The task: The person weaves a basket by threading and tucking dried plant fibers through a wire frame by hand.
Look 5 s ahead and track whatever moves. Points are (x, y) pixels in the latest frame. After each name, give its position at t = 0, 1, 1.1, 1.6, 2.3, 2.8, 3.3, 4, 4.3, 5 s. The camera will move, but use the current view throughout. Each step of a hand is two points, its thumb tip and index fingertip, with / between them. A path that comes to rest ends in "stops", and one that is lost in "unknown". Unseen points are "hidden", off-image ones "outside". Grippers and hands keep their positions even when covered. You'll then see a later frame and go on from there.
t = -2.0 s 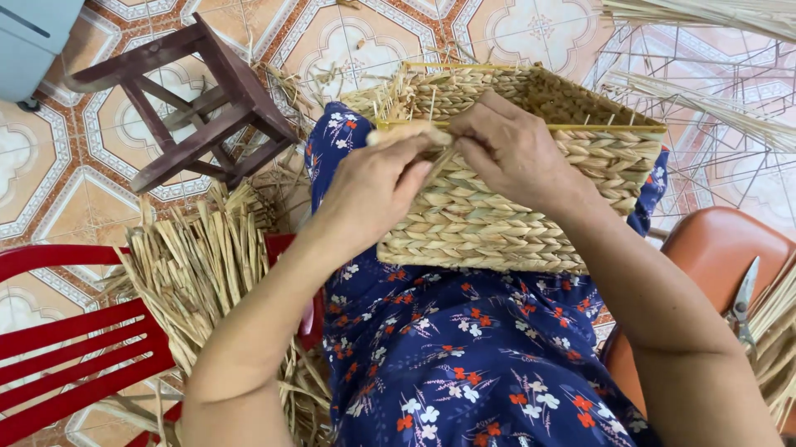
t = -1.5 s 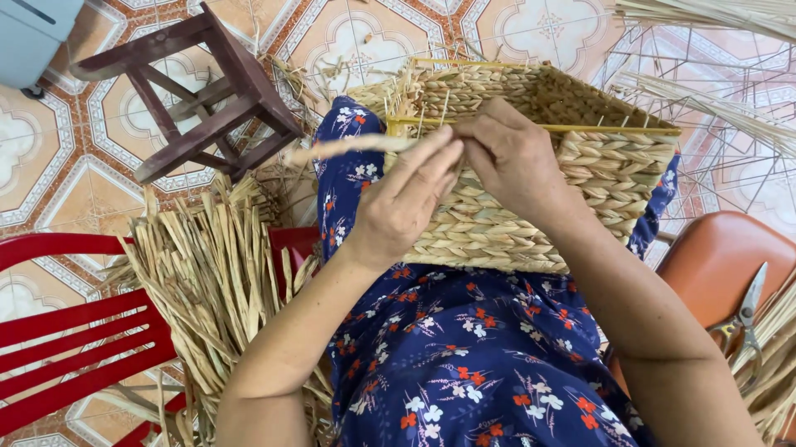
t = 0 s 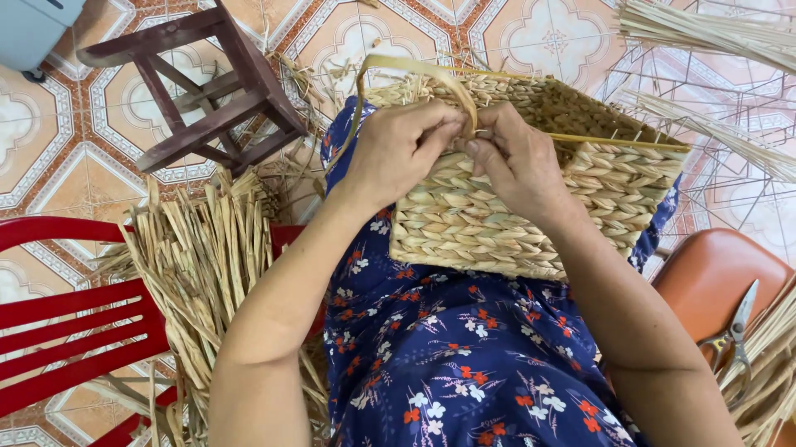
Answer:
woven wire-frame basket: (522, 180) (528, 173) (527, 173) (526, 179) (525, 183) (506, 178) (495, 180) (505, 174) (511, 177) (522, 174)
thin dried fiber strand: (404, 66) (417, 141) (414, 120) (411, 145) (408, 172) (383, 178) (383, 178) (383, 178) (383, 178) (429, 160)
brown-tipped dried fiber strand: hidden hidden hidden (475, 80) (415, 143) (375, 130) (375, 130) (375, 130) (375, 130) (350, 113)
long wide dried fiber strand: hidden hidden hidden hidden hidden hidden hidden (155, 267) (176, 253) (260, 200)
left hand: (450, 134)/(459, 127) (398, 156)/(406, 135) (410, 142)/(401, 121) (451, 148)/(441, 135) (383, 145)/(378, 142) (178, 245)/(177, 238) (226, 232)/(223, 229) outside/(4, 162) unknown
right hand: (468, 144)/(472, 126) (447, 143)/(444, 130) (437, 148)/(440, 132) (464, 132)/(464, 117) (451, 135)/(455, 125) (617, 177)/(594, 181) (582, 180)/(576, 179) (588, 178)/(587, 180) (575, 173)/(571, 171) (456, 155)/(466, 149)

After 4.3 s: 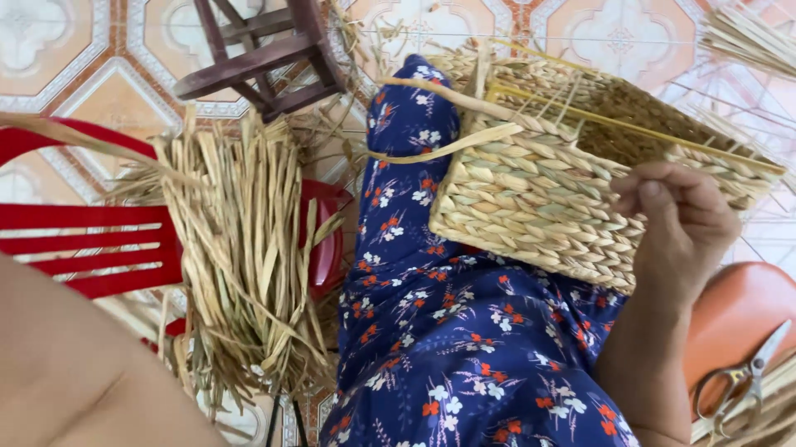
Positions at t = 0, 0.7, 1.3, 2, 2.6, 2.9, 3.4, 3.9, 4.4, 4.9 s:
woven wire-frame basket: (585, 174) (609, 171) (609, 164) (607, 161) (614, 164) (612, 167) (602, 162) (600, 164) (596, 163) (592, 163)
thin dried fiber strand: (445, 149) (500, 140) hidden hidden hidden hidden hidden hidden hidden hidden
brown-tipped dried fiber strand: (454, 97) (436, 72) (443, 58) (471, 90) (454, 60) (464, 59) (517, 39) (480, 77) (458, 97) (439, 94)
long wide dried fiber strand: (202, 188) (385, 111) (399, 70) (462, 81) (369, 145) (372, 157) (461, 160) stops
right hand: (658, 182)/(655, 179) (537, 139)/(552, 134) (536, 134)/(538, 128) (502, 117)/(509, 99) (526, 120)/(527, 97) (522, 149)/(520, 99) (553, 138)/(538, 117) (610, 167)/(599, 157) (608, 166)/(596, 160) (601, 170)/(589, 162)

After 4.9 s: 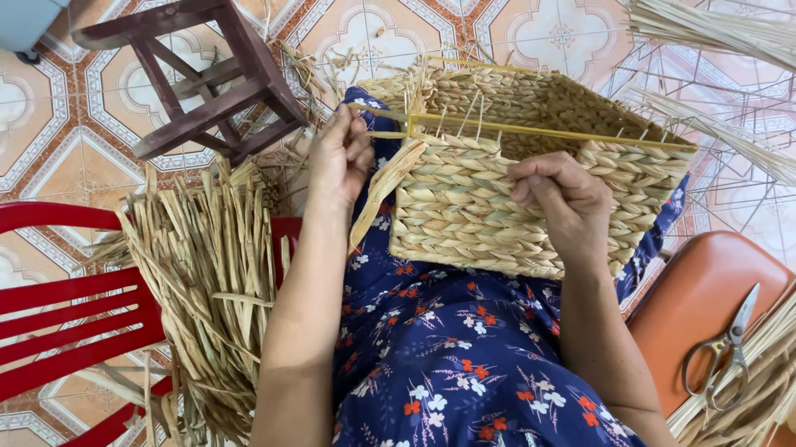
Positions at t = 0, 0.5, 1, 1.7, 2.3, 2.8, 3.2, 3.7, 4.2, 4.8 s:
woven wire-frame basket: (525, 171) (524, 171) (527, 173) (526, 179) (554, 176) (503, 202) (452, 164) (468, 163) stops
brown-tipped dried fiber strand: (379, 124) (336, 124) (298, 138) (397, 141) (404, 148) (541, 186) (505, 194) (485, 229) (465, 238) (502, 227)
long wide dried fiber strand: (371, 211) (371, 211) (371, 211) (376, 148) (373, 150) (547, 139) (497, 154) (516, 205) (622, 166) (563, 117)
left hand: (356, 111)/(367, 120) (244, 104)/(260, 95) (192, 125)/(243, 126) (409, 154)/(401, 104) (425, 155)/(421, 155) (339, 63)/(334, 55) (269, 118)/(277, 115) (325, 157)/(317, 146) (556, 190)/(549, 137) (607, 154)/(619, 141)
right hand: (535, 176)/(521, 171) (532, 177)/(516, 172) (515, 163)/(502, 148) (433, 133)/(412, 97) (456, 139)/(470, 117) (708, 167)/(731, 162) (660, 104)/(659, 89) (632, 159)/(625, 151) (626, 150)/(618, 138) (614, 164)/(619, 153)

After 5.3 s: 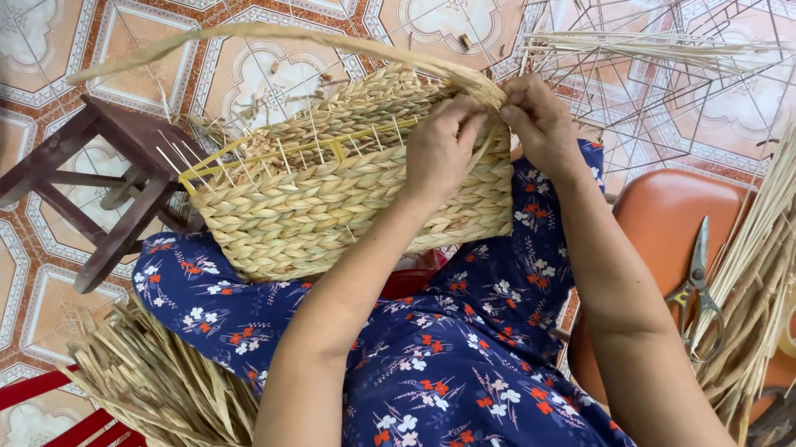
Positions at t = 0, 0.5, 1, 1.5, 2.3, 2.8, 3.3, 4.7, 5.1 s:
woven wire-frame basket: (358, 180) (357, 177) (353, 177) (356, 174) (360, 174) (356, 175) (357, 173) (391, 160) (345, 183)
brown-tipped dried fiber strand: (479, 151) (447, 207) (476, 159) (367, 90) (485, 117) (369, 135) (401, 138) (411, 178) (364, 191)
long wide dried fiber strand: (298, 34) (335, 140) (328, 159) (300, 153) (300, 153) (300, 153) (263, 156) (311, 254) (311, 254)
left hand: (482, 119)/(478, 115) (451, 142)/(439, 131) (493, 195)/(456, 159) (398, 119)/(407, 142) (477, 141)/(469, 133) (293, 159)/(312, 127) (396, 174)/(342, 126) (173, 347)/(164, 348) (55, 397)/(49, 396)
right hand: (504, 111)/(505, 101) (487, 124)/(481, 114) (495, 109)/(494, 99) (465, 123)/(460, 108) (472, 115)/(471, 104) (464, 117)/(454, 111) (465, 114)/(468, 108) (528, 95)/(516, 107) (460, 87)/(454, 91)

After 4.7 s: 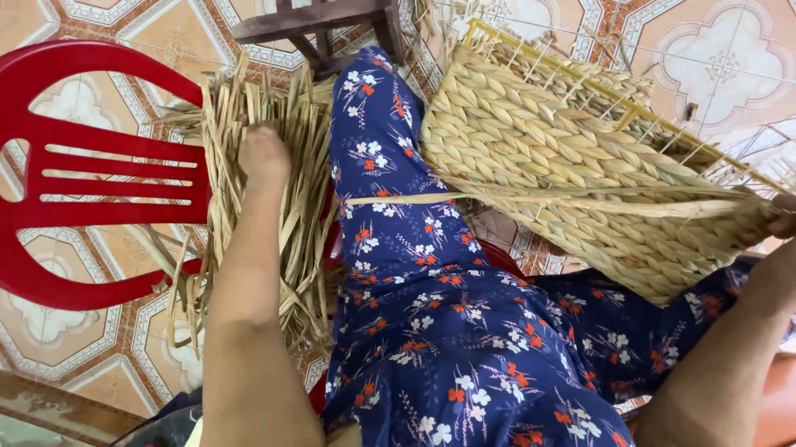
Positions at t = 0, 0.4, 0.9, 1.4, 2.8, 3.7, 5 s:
woven wire-frame basket: (591, 161) (557, 149) (586, 159) (586, 159) (579, 151) (592, 151) (581, 150)
brown-tipped dried fiber strand: (597, 192) (582, 174) (723, 194) hidden hidden hidden hidden
long wide dried fiber strand: (560, 202) (560, 202) (560, 202) (560, 202) (499, 190) (556, 154) outside
long greenish dried fiber strand: hidden (208, 108) (456, 106) (537, 157) (555, 143) (549, 127) (489, 182)
left hand: (288, 145)/(280, 138) (192, 101)/(188, 95) (604, 154)/(622, 137) (750, 275)/(786, 252) (748, 225)/(737, 216) (746, 189)/(754, 190) (749, 185)/(751, 188)
right hand: outside/(780, 228) outside/(794, 173) (750, 230)/(767, 215) (744, 278)/(753, 269) (761, 240)/(783, 247) outside (789, 201)/outside

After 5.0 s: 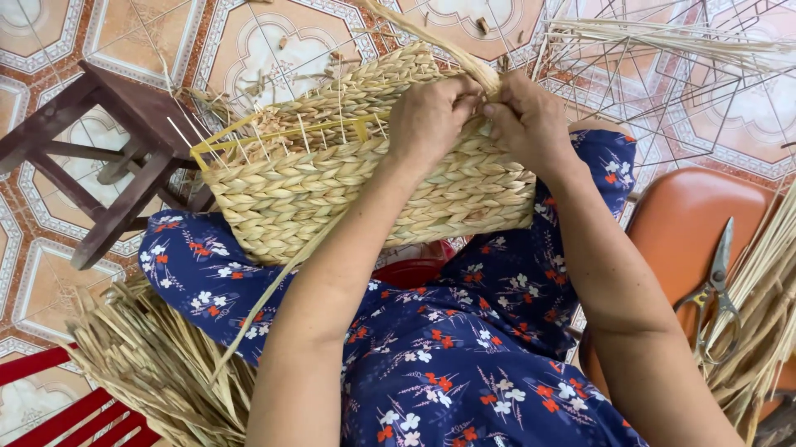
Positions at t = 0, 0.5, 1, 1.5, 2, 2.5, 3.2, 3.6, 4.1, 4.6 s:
long wide dried fiber strand: (429, 40) (335, 110) (305, 145) (259, 187) (287, 174) (289, 193) (282, 196) (278, 202) (364, 143) (261, 19)
long greenish dried fiber strand: (305, 252) (459, 145) (444, 160) (386, 216) (293, 158) (307, 51) (301, 205) (291, 211) (289, 214) (286, 217)
left hand: (468, 107)/(474, 106) (458, 124)/(447, 88) (426, 143)/(414, 137) (364, 137)/(338, 117) (413, 119)/(420, 115) (447, 122)/(437, 131) (407, 138)/(391, 140) (421, 156)/(410, 142) (335, 166)/(332, 167) (424, 111)/(419, 114)
right hand: (490, 103)/(501, 104) (476, 111)/(472, 103) (476, 106)/(483, 103) (479, 102)/(484, 91) (458, 134)/(450, 104) (464, 109)/(465, 95) (452, 119)/(449, 108) (457, 107)/(459, 95) (432, 140)/(424, 113) (444, 112)/(441, 97)

